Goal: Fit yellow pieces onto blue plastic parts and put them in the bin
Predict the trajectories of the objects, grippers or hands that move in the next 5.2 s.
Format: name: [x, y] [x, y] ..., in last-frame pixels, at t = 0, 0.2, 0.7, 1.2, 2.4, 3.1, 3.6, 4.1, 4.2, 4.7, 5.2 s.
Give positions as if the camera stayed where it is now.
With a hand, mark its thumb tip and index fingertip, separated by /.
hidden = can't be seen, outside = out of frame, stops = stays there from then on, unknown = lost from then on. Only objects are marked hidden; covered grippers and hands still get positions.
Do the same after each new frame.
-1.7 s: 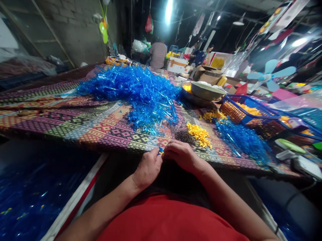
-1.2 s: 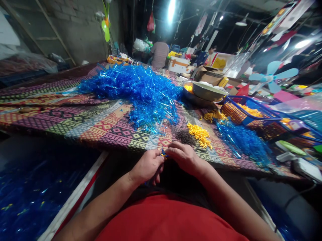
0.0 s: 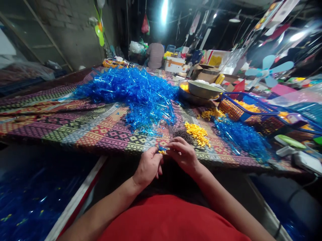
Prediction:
blue plastic shell with yellow pieces: [162, 151] [162, 149] [158, 154] [145, 160] [137, 155] [142, 154] [139, 151] [136, 152] [136, 152] [134, 152] [136, 155]
right hand: [168, 151]/[165, 148] [169, 154]/[164, 153] [165, 154]/[160, 154] [150, 143]/[149, 146] [155, 138]/[155, 137] [147, 134]/[147, 131] [156, 125]/[153, 124] [156, 135]/[155, 132] [152, 134]/[151, 130] [159, 140]/[154, 136] [152, 144]/[151, 140]

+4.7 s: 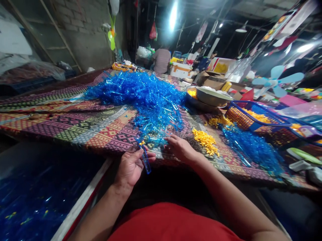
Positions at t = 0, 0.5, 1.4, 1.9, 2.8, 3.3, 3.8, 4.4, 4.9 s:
blue plastic shell with yellow pieces: [145, 158] [148, 161] [169, 163] [170, 162] [167, 161] [164, 164] [168, 160] [157, 154] [156, 149]
blue plastic cover half: hidden [159, 146] [176, 162] [174, 160] [171, 157] [167, 160] [170, 160] [159, 156] [157, 150]
left hand: [146, 150]/[145, 148] [148, 153]/[146, 148] [174, 160]/[173, 146] [175, 161]/[177, 149] [171, 159]/[175, 153] [166, 156]/[163, 143] [170, 156]/[170, 148] [163, 145]/[160, 142] [165, 156]/[163, 151]
right hand: [168, 146]/[163, 141] [161, 150]/[160, 146] [178, 153]/[175, 148] [176, 154]/[176, 152] [172, 155]/[175, 156] [169, 154]/[167, 155] [165, 158]/[167, 158] [161, 164]/[162, 168] [165, 170]/[160, 167]

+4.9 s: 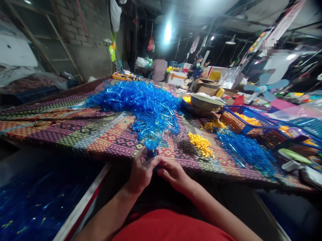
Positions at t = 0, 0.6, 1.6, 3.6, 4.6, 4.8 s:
blue plastic shell with yellow pieces: [152, 151] [173, 161] [166, 162] [169, 167] [181, 177] [181, 181]
blue plastic cover half: [153, 151] [174, 161] [168, 162] [170, 167] [183, 177] [182, 181]
left hand: [161, 156]/[158, 152] [171, 170]/[170, 173] [159, 167]/[161, 168] [161, 169]/[169, 160] [180, 187]/[181, 179] [180, 191]/[181, 187]
right hand: [161, 171]/[156, 168] [162, 165]/[166, 154] [172, 167]/[165, 157] [176, 169]/[172, 164] [176, 193]/[175, 166] [174, 194]/[174, 171]

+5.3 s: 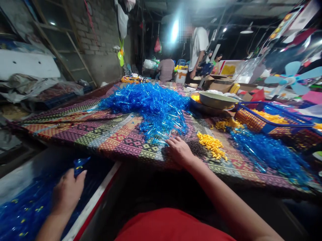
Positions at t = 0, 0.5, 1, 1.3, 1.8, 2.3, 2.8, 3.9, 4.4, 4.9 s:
blue plastic shell: hidden [171, 158] [169, 162] [170, 160] [169, 161] [168, 169] [167, 173] [171, 174] [174, 176] [175, 176]
left hand: [88, 171]/[82, 173] [158, 156]/[160, 153] [171, 147]/[171, 149] [171, 148]/[171, 150] [173, 149]/[171, 152] [174, 157]/[173, 159] [173, 160]/[173, 164] [177, 165]/[176, 163] [179, 167]/[179, 165] [182, 167]/[180, 166]
right hand: [168, 147]/[166, 144] [170, 158]/[167, 154] [209, 158]/[208, 159] [201, 155]/[198, 157] [191, 155]/[189, 157] [189, 156]/[187, 157] [185, 154]/[185, 157] [185, 160]/[184, 158] [188, 154]/[187, 155] [216, 154]/[211, 155]

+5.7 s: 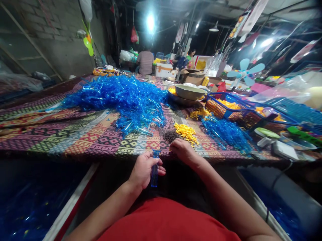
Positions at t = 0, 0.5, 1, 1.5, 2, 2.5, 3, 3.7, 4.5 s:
blue plastic shell: [154, 169] [152, 169] [154, 170] [151, 170] [153, 169] [157, 168] [155, 169] [156, 167] [147, 170]
small yellow plastic piece: [171, 151] [163, 151] [154, 153] [153, 154] [154, 153] [154, 154] [155, 155] hidden hidden
left hand: [160, 159]/[159, 159] [158, 159]/[157, 158] [159, 162]/[160, 159] [155, 156]/[156, 161] [158, 157]/[159, 159] [160, 160]/[161, 159] [160, 159]/[160, 161] [159, 157]/[160, 157] [152, 153]/[153, 160]
right hand: [172, 147]/[171, 149] [166, 151]/[166, 152] [159, 156]/[156, 159] [174, 146]/[173, 145] [161, 155]/[157, 155] [162, 154]/[159, 156] [161, 156]/[157, 160] [162, 153]/[157, 155] [173, 144]/[171, 145]

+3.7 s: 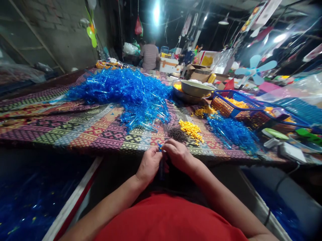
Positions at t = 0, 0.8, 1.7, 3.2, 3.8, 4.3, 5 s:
blue plastic shell: [162, 163] [153, 166] [156, 167] [160, 154] [162, 155] [165, 156] [163, 152]
small yellow plastic piece: hidden hidden [159, 152] [162, 157] [164, 158] [166, 158] [163, 153]
left hand: [164, 153]/[165, 154] [158, 149]/[158, 156] [162, 152]/[161, 159] [161, 155]/[162, 161] [164, 157]/[164, 163] [167, 159]/[165, 166] [166, 156]/[167, 158]
right hand: [167, 150]/[162, 151] [178, 140]/[177, 142] [181, 142]/[181, 145] [166, 153]/[165, 155] [168, 154]/[165, 154] [172, 156]/[167, 156] [169, 156]/[163, 156]

